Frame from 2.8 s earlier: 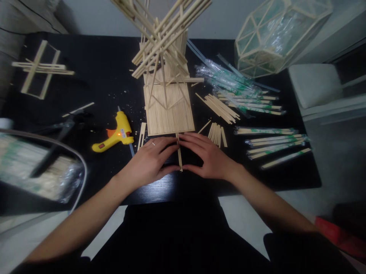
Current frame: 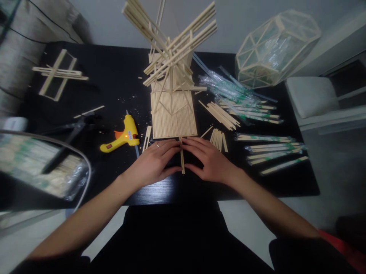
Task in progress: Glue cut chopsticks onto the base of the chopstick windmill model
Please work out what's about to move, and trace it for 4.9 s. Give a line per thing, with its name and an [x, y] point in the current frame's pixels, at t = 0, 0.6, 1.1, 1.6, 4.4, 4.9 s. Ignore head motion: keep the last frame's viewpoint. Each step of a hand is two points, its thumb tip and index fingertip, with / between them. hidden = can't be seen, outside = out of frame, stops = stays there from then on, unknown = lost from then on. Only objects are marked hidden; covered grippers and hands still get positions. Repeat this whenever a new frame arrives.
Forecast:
black cutting pliers: [73, 135] [73, 135] [73, 135] [73, 135] [69, 160] [177, 136]
cut chopstick piece: [181, 155] [179, 164] [177, 167] [171, 156] [180, 149] [180, 146]
cut chopstick piece: [183, 155] [180, 164] [179, 167] [172, 156] [182, 149] [181, 146]
left hand: [181, 168]/[184, 150] [165, 157]/[168, 152] [165, 164]/[168, 158] [175, 160]/[177, 156] [78, 173]/[70, 162] [184, 152]/[180, 148]
right hand: [186, 164]/[178, 147] [180, 158]/[179, 160] [185, 161]/[183, 163] [176, 160]/[172, 159] [178, 154]/[172, 154] [179, 155]/[174, 155]

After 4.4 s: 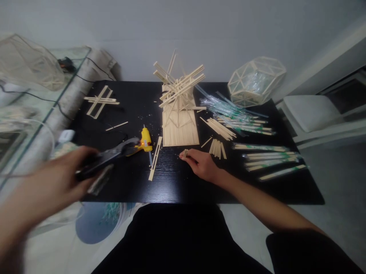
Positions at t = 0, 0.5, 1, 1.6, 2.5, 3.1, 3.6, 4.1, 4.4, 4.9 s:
black cutting pliers: [109, 156] [183, 141] [180, 139] [185, 146] [177, 142] [171, 158] [171, 157] [171, 158] [170, 157] [159, 153]
left hand: [112, 166]/[106, 159] [187, 154]/[185, 151] [189, 153]/[186, 149] [187, 154]/[183, 153] [176, 152]/[173, 144] [160, 166]/[161, 148] [159, 168]/[159, 151] [149, 169]/[155, 162] [147, 168]/[155, 159] [156, 160]/[155, 157]

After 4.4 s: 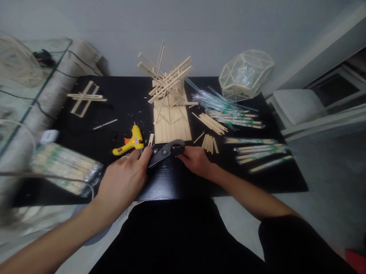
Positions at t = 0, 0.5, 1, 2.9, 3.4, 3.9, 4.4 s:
black cutting pliers: [161, 155] [150, 152] [161, 152] hidden hidden [92, 135] [93, 140]
cut chopstick piece: hidden [175, 151] [175, 151] [175, 151] [175, 151] [175, 151] [186, 152]
cut chopstick piece: hidden [176, 151] [174, 149] [182, 143] [187, 141] [193, 134] [192, 136]
left hand: [138, 167]/[146, 157] [147, 158]/[146, 155] [163, 158]/[155, 162] unknown
right hand: [175, 153]/[175, 157] [177, 154]/[176, 152] [172, 151]/[174, 155] [180, 145]/[180, 144] [185, 143]/[186, 142] [195, 136]/[193, 135] [194, 141]/[190, 143]

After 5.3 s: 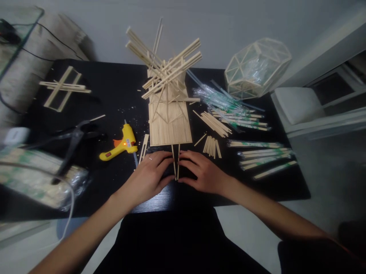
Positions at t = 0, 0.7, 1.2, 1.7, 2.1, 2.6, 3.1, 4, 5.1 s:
yellow hot glue gun: [124, 142] [124, 142] [124, 142] [124, 142] [124, 142] [124, 142] [124, 142] [125, 143] [126, 150]
left hand: [173, 174]/[176, 161] [178, 182]/[180, 157] [179, 180]/[180, 155] [177, 179]/[181, 156] [176, 176]/[180, 157] [175, 176]/[181, 157] [175, 176]/[176, 164] [122, 147]/[115, 138] [131, 155]/[127, 153]

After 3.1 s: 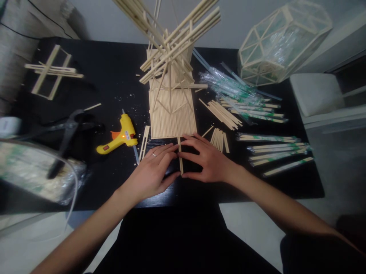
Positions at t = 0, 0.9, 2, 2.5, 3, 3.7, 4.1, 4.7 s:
yellow hot glue gun: [123, 136] [123, 135] [125, 143] [155, 150] [158, 149] stops
left hand: [178, 172]/[180, 159] [119, 140]/[112, 129] [130, 149]/[126, 146] [158, 155]/[151, 160] [161, 155]/[155, 158] [162, 155]/[155, 158] [163, 155]/[157, 157] [164, 155]/[155, 160]

